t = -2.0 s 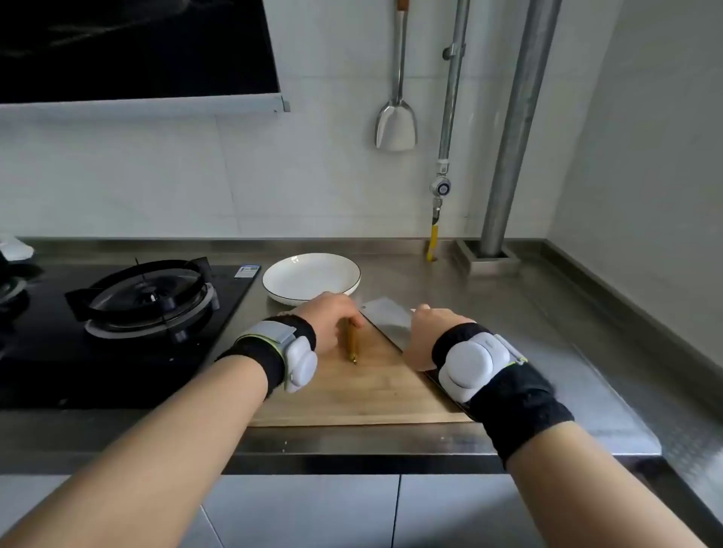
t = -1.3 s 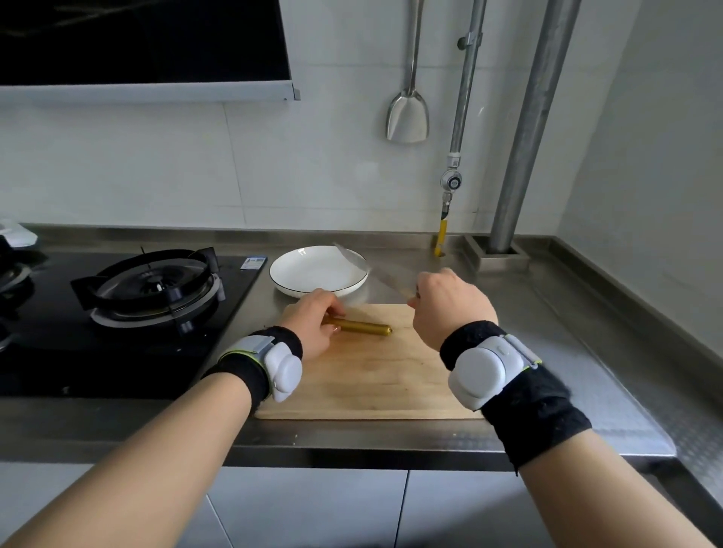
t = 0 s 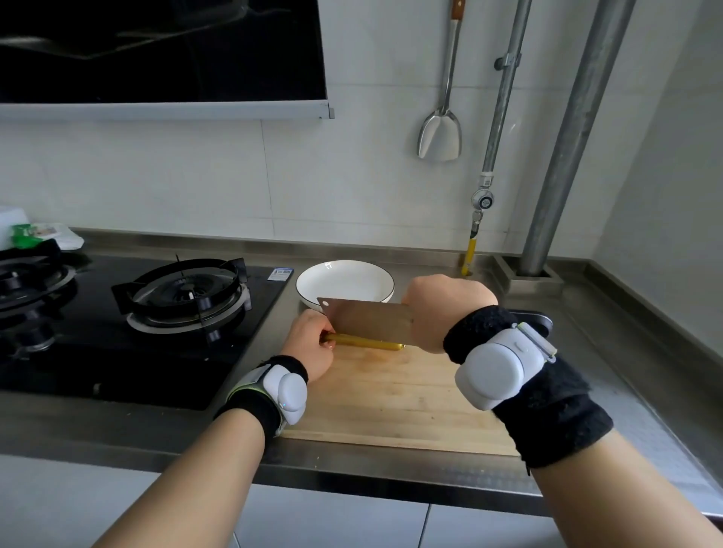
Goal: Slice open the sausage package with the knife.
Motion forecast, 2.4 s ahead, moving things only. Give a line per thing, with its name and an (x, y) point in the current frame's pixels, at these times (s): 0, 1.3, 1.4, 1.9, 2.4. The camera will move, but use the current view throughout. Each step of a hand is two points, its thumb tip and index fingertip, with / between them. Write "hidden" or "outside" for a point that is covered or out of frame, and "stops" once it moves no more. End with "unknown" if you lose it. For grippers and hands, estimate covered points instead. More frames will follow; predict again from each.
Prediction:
cleaver with black handle: (404, 323) (388, 306) stops
left hand: (322, 339)/(329, 337) (326, 342)/(329, 315) (327, 342)/(328, 315) (333, 342)/(324, 317) (333, 343)/(320, 323)
right hand: (425, 318)/(419, 322) (402, 290)/(400, 298) (402, 290)/(400, 297) (396, 288)/(397, 296) (397, 286)/(396, 293)

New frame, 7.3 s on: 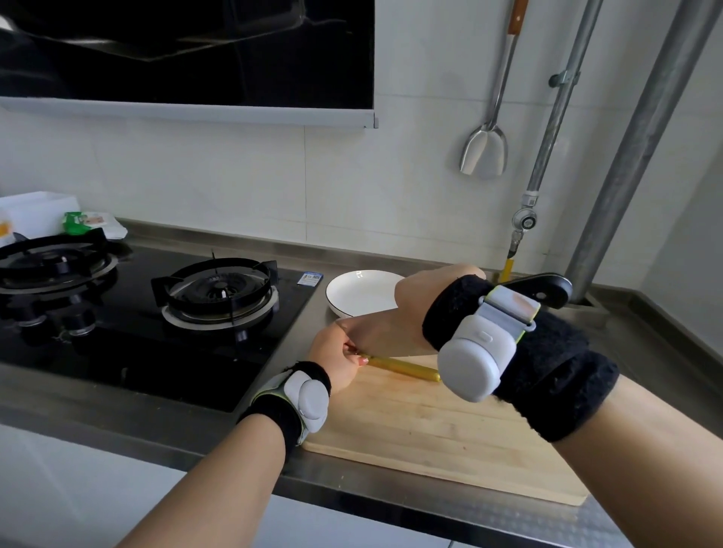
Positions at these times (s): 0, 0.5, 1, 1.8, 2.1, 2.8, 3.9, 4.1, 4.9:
cleaver with black handle: hidden hidden (424, 331) (421, 336) (424, 334) (427, 336) (433, 338) (430, 339) (442, 343)
left hand: (361, 357)/(359, 344) (359, 357)/(359, 334) (371, 360)/(369, 325) (378, 365)/(373, 347) (380, 365)/(374, 346) (380, 366)/(374, 348) (379, 365)/(373, 348) (380, 365)/(375, 348) (378, 364)/(378, 345)

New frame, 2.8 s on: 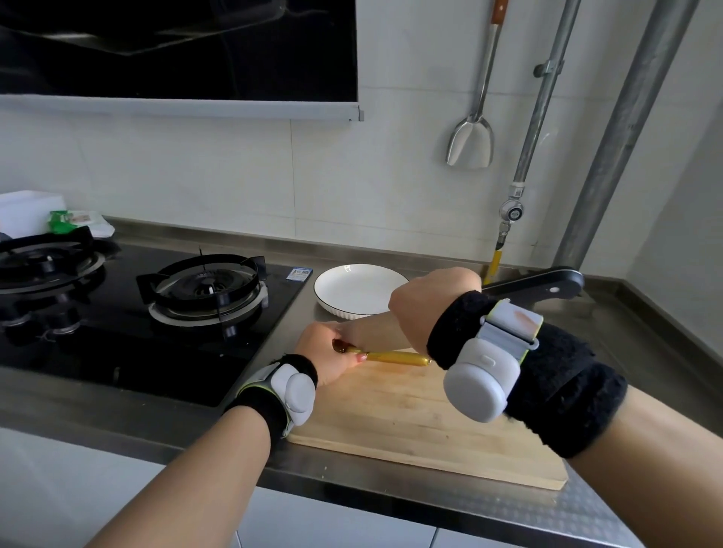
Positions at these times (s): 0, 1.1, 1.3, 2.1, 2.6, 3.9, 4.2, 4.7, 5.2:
cleaver with black handle: (409, 327) (414, 329) (412, 330) (425, 334) (421, 326) (424, 327) (425, 327) (421, 322) (418, 324)
left hand: (366, 358)/(360, 341) (365, 358)/(359, 341) (365, 357)/(361, 340) (364, 356)/(364, 337) (354, 349)/(355, 349) (356, 347)/(354, 346) (357, 346)/(357, 342) (354, 345)/(354, 326) (353, 345)/(354, 328)
right hand: (420, 305)/(422, 318) (428, 306)/(430, 321) (420, 305)/(423, 320) (434, 315)/(426, 324) (432, 308)/(423, 318) (438, 312)/(426, 322) (441, 312)/(428, 322) (425, 319)/(424, 330) (428, 321)/(423, 331)

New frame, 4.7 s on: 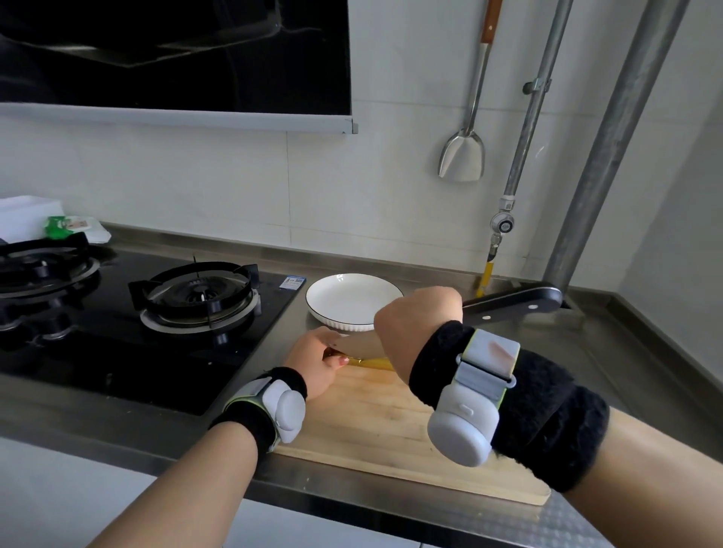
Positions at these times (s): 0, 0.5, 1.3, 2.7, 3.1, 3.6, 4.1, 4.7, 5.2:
cleaver with black handle: (407, 333) (404, 335) (415, 341) (440, 347) (447, 348) (445, 351) (447, 352) (449, 349) (457, 350)
left hand: (343, 355)/(344, 335) (343, 355)/(345, 337) (343, 358)/(347, 355) (340, 359)/(349, 355) (341, 359)/(349, 355) (342, 359)/(355, 351) (378, 361)/(380, 347) (375, 360)/(379, 352) (376, 359)/(383, 354)
right hand: (411, 331)/(409, 341) (414, 333)/(409, 343) (426, 330)/(425, 342) (457, 340)/(454, 352) (460, 338)/(452, 351) (461, 344)/(453, 353) (467, 345)/(460, 357) (470, 343)/(462, 355) (478, 343)/(472, 357)

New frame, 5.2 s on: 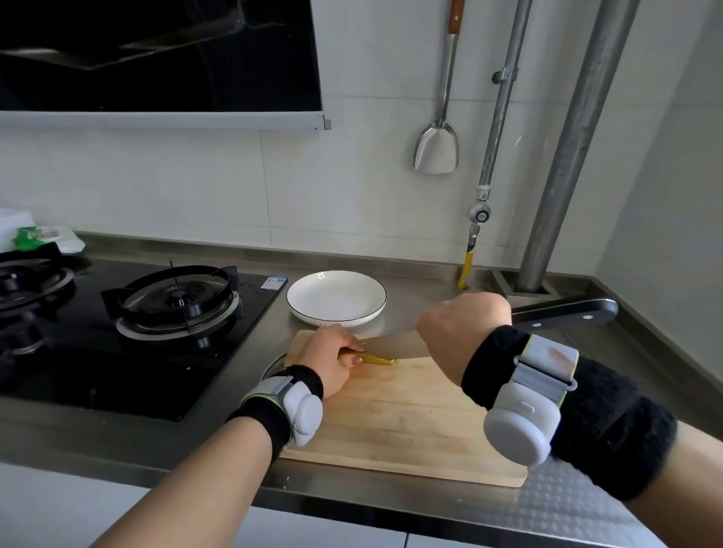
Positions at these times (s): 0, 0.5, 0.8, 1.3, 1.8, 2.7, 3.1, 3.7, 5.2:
sausage in gold wrapper: (360, 356) (360, 356) (362, 356) (365, 356) (381, 360) stops
cleaver with black handle: (430, 340) (440, 344) (476, 354) (450, 384) (432, 370) (422, 364) (420, 366) (420, 365) (405, 351)
left hand: (356, 354)/(363, 348) (356, 355)/(367, 348) (357, 355)/(367, 346) (365, 361)/(371, 353) (392, 360)/(392, 352) (385, 357)/(391, 356) stops
right hand: (451, 332)/(445, 346) (459, 333)/(449, 340) (486, 353)/(472, 350) (449, 367)/(454, 370) (440, 379)/(440, 366) (432, 372)/(430, 362) (428, 373)/(426, 363) (428, 371)/(428, 361) (411, 366)/(410, 357)

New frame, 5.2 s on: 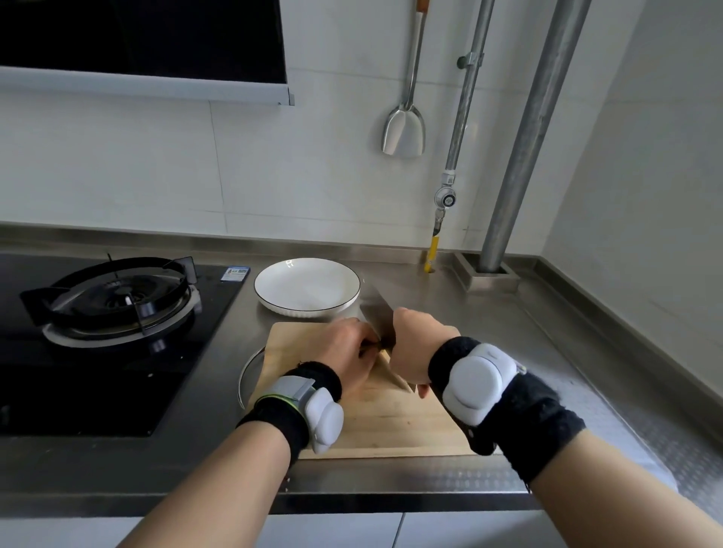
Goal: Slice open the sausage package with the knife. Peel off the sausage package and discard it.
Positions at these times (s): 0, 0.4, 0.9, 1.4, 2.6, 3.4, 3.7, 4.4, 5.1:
sausage in gold wrapper: (366, 345) (366, 346) (367, 344) (362, 347) (364, 320) stops
cleaver with black handle: (394, 337) (391, 335) (396, 343) (451, 361) (459, 352) stops
left hand: (371, 345)/(380, 343) (371, 344)/(378, 342) (374, 348)/(377, 348) (367, 356)/(369, 340) (370, 327)/(364, 311) stops
right hand: (401, 351)/(400, 342) (398, 350)/(397, 347) (404, 355)/(401, 361) (450, 361)/(448, 367) (378, 316)/(381, 319) (387, 320)/(377, 316) (388, 319)/(378, 318) (392, 316)/(380, 319) (391, 317)/(388, 319)

